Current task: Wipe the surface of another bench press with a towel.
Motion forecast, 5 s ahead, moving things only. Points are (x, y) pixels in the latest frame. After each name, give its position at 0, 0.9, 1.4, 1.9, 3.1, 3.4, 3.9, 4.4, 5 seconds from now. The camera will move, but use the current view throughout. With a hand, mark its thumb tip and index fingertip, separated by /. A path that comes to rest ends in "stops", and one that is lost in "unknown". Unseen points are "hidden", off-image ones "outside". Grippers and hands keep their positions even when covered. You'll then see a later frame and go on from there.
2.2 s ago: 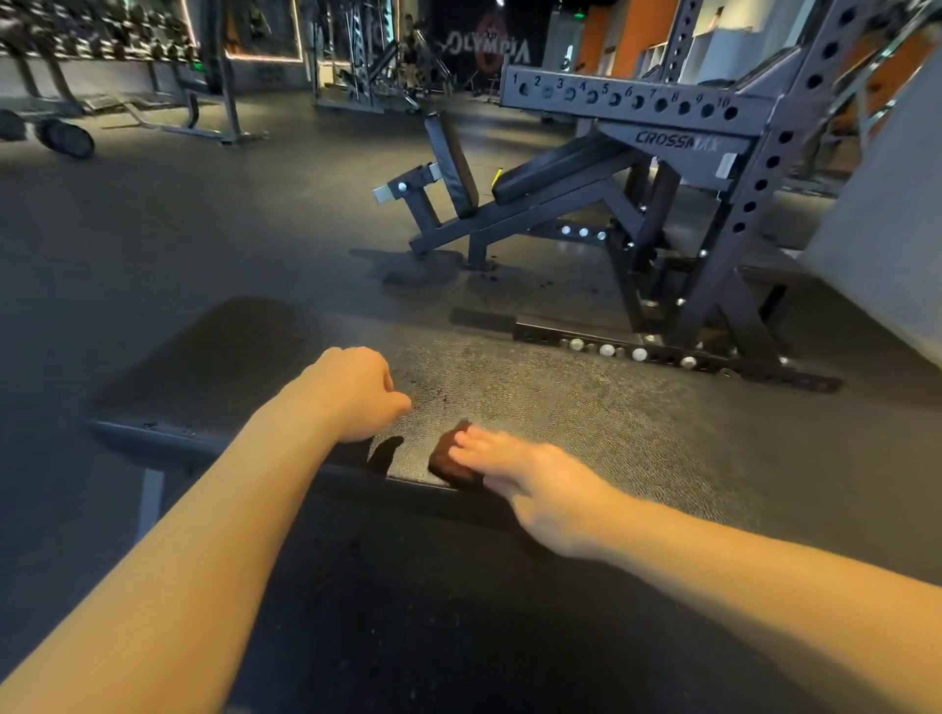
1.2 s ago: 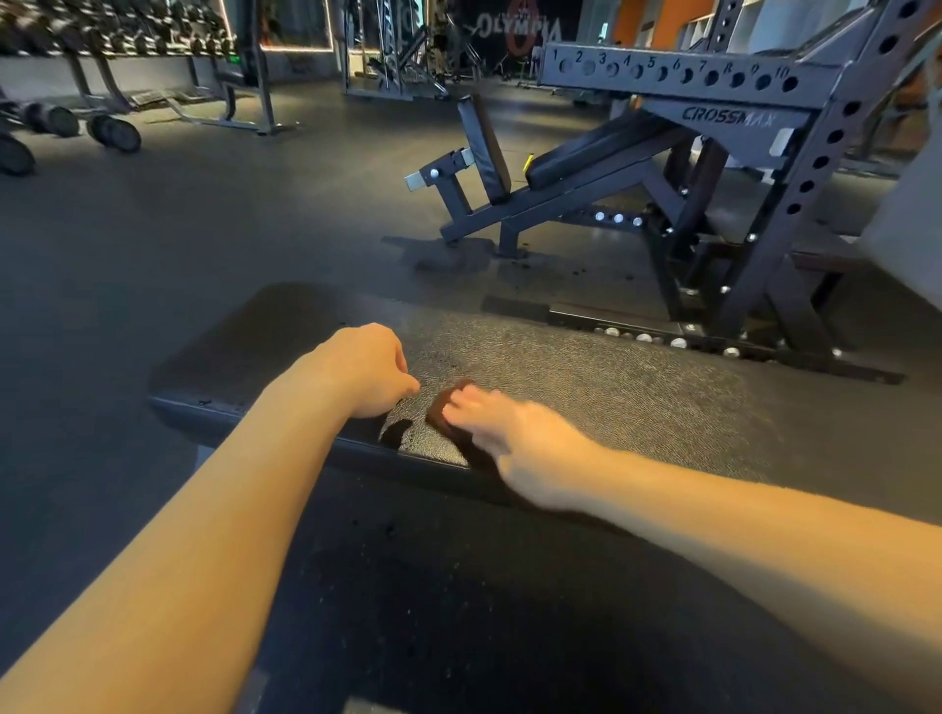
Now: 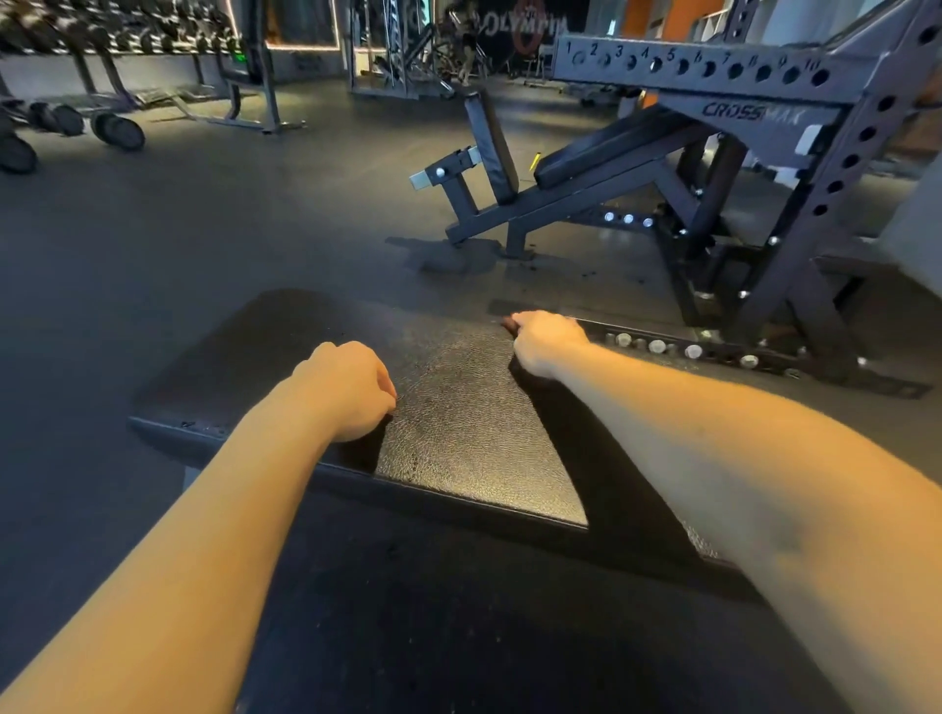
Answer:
small brown towel: (511, 324) (467, 319) (397, 404) (401, 456) (348, 381) (320, 391) (415, 338) (357, 318) (313, 303)
left hand: (394, 400)/(398, 407) (362, 396)/(357, 395) (338, 376)/(342, 386) (320, 379)/(327, 384) (266, 389)/(276, 391) (237, 392)/(250, 400) (281, 391)/(282, 378) (259, 378)/(272, 385) (207, 360)/(204, 366)
right hand: (527, 339)/(516, 321) (479, 334)/(473, 319) (438, 416)/(409, 386) (433, 483)/(396, 432) (377, 384)/(354, 357) (350, 410)/(334, 388) (436, 351)/(425, 326) (373, 335)/(370, 305) (392, 334)/(397, 309)

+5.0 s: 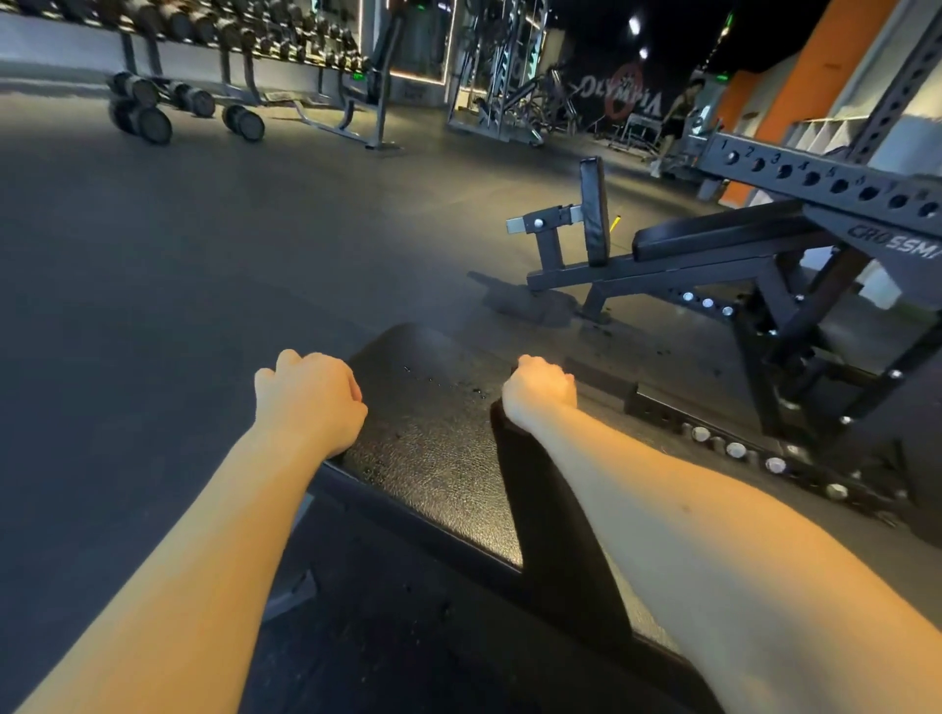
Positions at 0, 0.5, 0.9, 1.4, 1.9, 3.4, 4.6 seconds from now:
small brown towel: (446, 347) (413, 326) (444, 339) (491, 383) (532, 401) (468, 632) (469, 464)
left hand: (358, 392)/(350, 395) (328, 370)/(328, 383) (314, 379)/(328, 382) (311, 384)/(306, 389) (335, 390)/(325, 394) (465, 540)/(490, 555) (351, 446)/(340, 422)
right hand: (517, 395)/(522, 369) (416, 347)/(415, 325) (468, 361)/(456, 334) (493, 404)/(492, 376) (555, 429)/(542, 394) (450, 542)/(406, 561) (430, 470)/(457, 426)

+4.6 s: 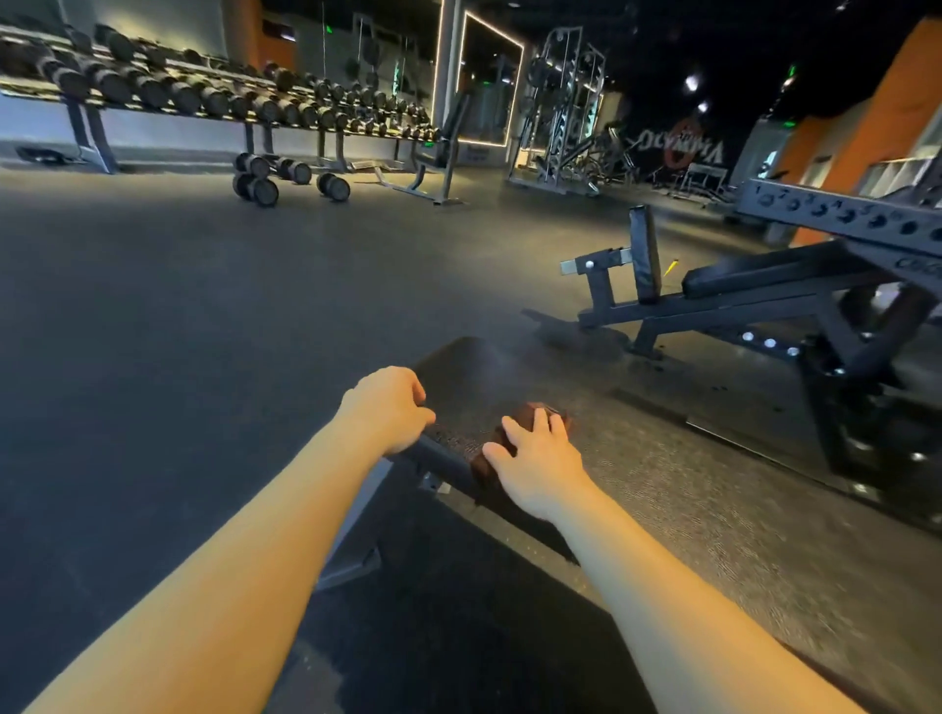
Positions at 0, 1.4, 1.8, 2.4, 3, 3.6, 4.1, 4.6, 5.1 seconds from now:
small brown towel: (515, 436) (418, 393) (456, 364) (464, 379) (413, 368) (494, 373) (402, 365) (427, 416) (602, 392)
left hand: (428, 410)/(420, 395) (329, 406)/(349, 406) (364, 401)/(365, 400) (377, 397)/(373, 403) (384, 396)/(362, 408) (383, 396)/(367, 407) (362, 386)/(352, 403) (375, 377)/(361, 392) (582, 400)/(608, 357)
right hand: (484, 434)/(507, 409) (402, 427)/(401, 394) (463, 372)/(456, 368) (477, 382)/(467, 362) (410, 377)/(404, 365) (507, 373)/(507, 359) (382, 384)/(386, 373) (434, 450)/(420, 421) (635, 355)/(616, 363)

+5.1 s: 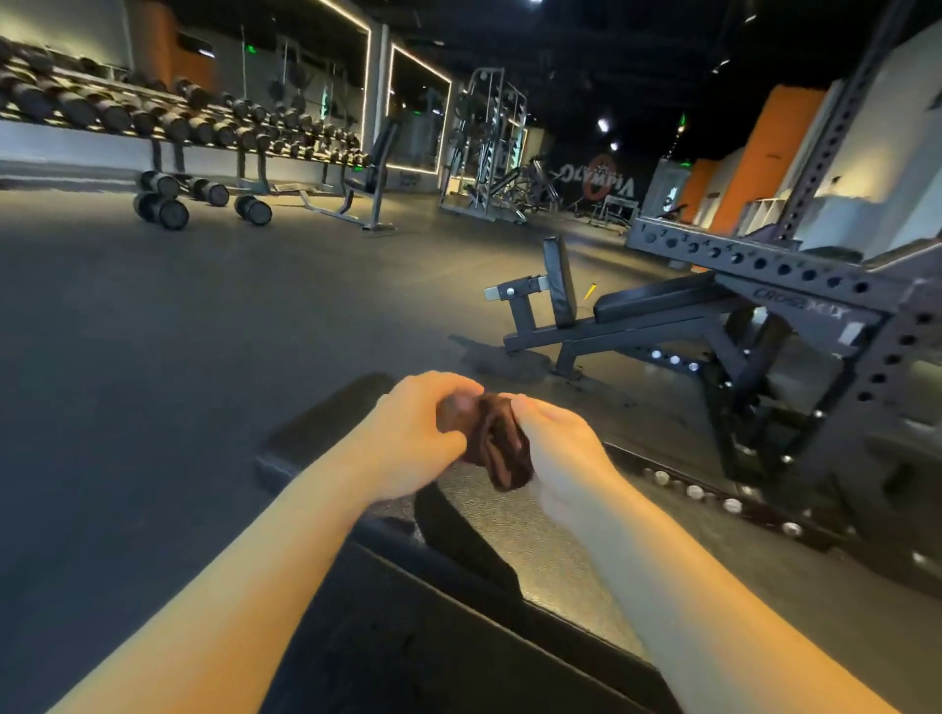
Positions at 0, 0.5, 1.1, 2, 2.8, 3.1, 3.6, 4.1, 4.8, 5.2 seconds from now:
small brown towel: (489, 434) (734, 415) (872, 490) outside outside outside outside outside outside outside
left hand: (470, 442)/(494, 398) (755, 404)/(747, 410) (918, 387)/(835, 426) outside outside outside outside outside outside outside
right hand: (520, 396)/(500, 405) (780, 358)/(698, 383) (936, 434)/(901, 453) outside outside outside outside outside outside outside

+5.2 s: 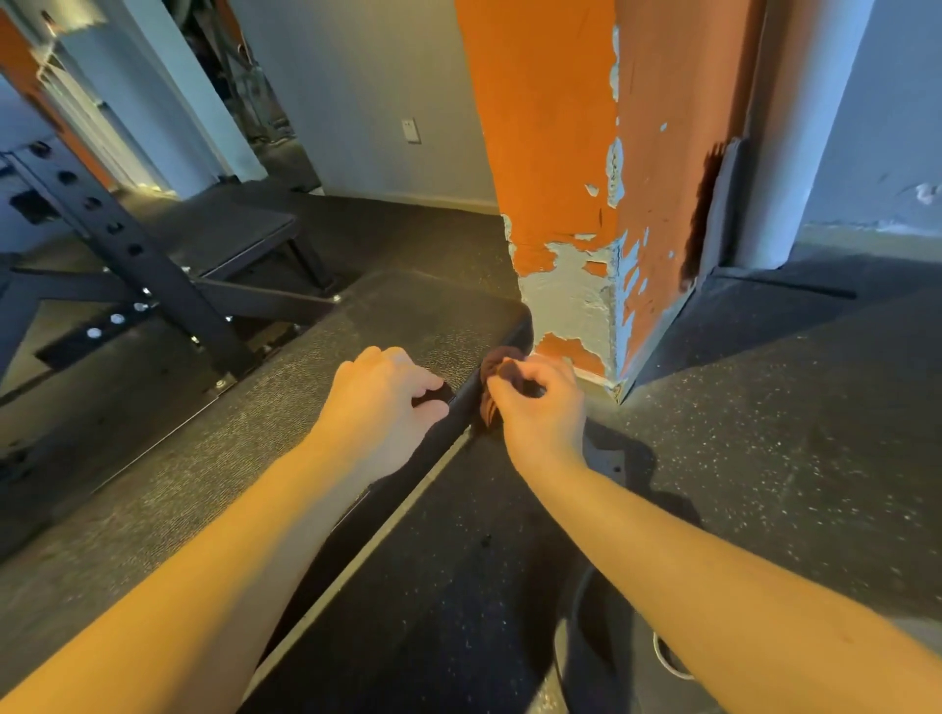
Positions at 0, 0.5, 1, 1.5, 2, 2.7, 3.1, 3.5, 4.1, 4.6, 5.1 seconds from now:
small brown towel: (502, 380) (482, 415) (470, 461) (492, 415) (513, 379) (486, 400) (472, 416) (401, 516) (404, 492) (406, 564) (496, 518)
left hand: (441, 395)/(440, 379) (405, 428)/(406, 430) (405, 427)/(407, 413) (406, 429)/(409, 425) (405, 429)/(404, 439) (394, 433)/(404, 415) (386, 443)/(391, 443) (360, 473)/(373, 454) (316, 509)/(336, 480) (296, 527)/(314, 498) (277, 552)/(297, 512)
right hand: (498, 368)/(505, 365) (473, 413)/(480, 410) (462, 467)/(464, 440) (488, 401)/(496, 389) (504, 372)/(513, 359) (472, 394)/(481, 397) (466, 406)/(475, 402) (402, 508)/(408, 503) (396, 493)/(402, 491) (414, 532)/(412, 530) (498, 510)/(496, 491)

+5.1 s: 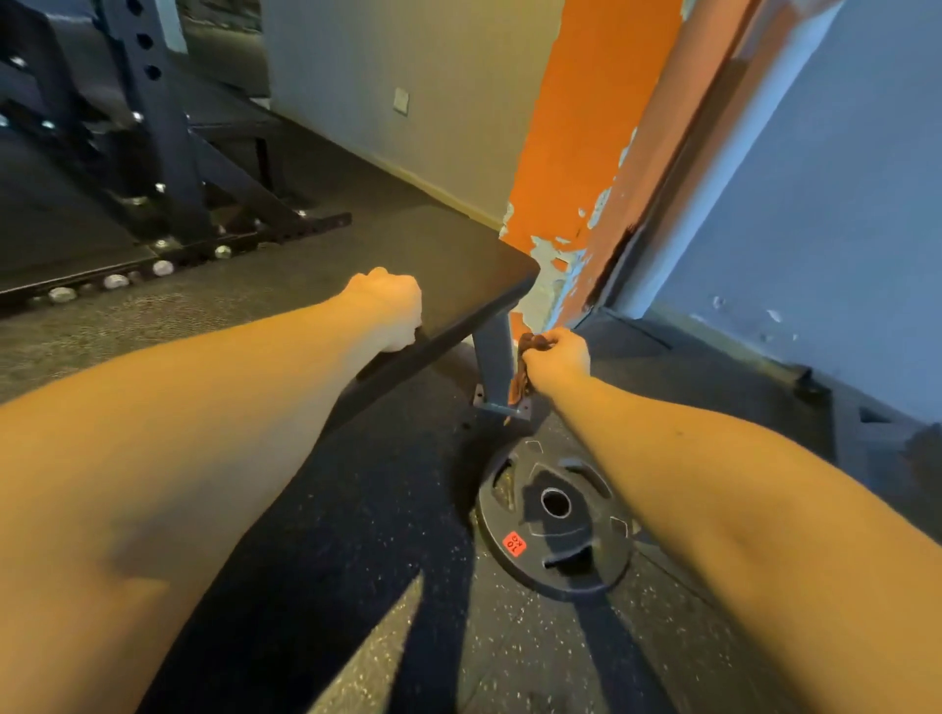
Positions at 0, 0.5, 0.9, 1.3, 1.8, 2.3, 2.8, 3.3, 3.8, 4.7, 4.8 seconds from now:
small brown towel: (528, 358) (497, 319) (464, 344) (468, 340) (475, 342) (477, 339) (443, 356) (399, 359) (401, 385) (417, 378) (429, 369)
left hand: (414, 331)/(416, 318) (420, 331)/(415, 325) (413, 331)/(414, 318) (379, 349)/(379, 360) (375, 352)/(381, 361) (374, 354)/(380, 359) (376, 351)/(381, 356) (367, 353)/(375, 367) (362, 358)/(360, 368) (347, 372)/(352, 370) (334, 385)/(338, 386)
right hand: (533, 352)/(532, 344) (497, 309)/(503, 304) (461, 334)/(472, 327) (458, 336)/(468, 330) (465, 333)/(477, 328) (473, 325)/(482, 324) (442, 337)/(450, 331) (397, 350)/(391, 342) (394, 383)/(401, 369) (410, 369)/(424, 353) (419, 362)/(436, 347)

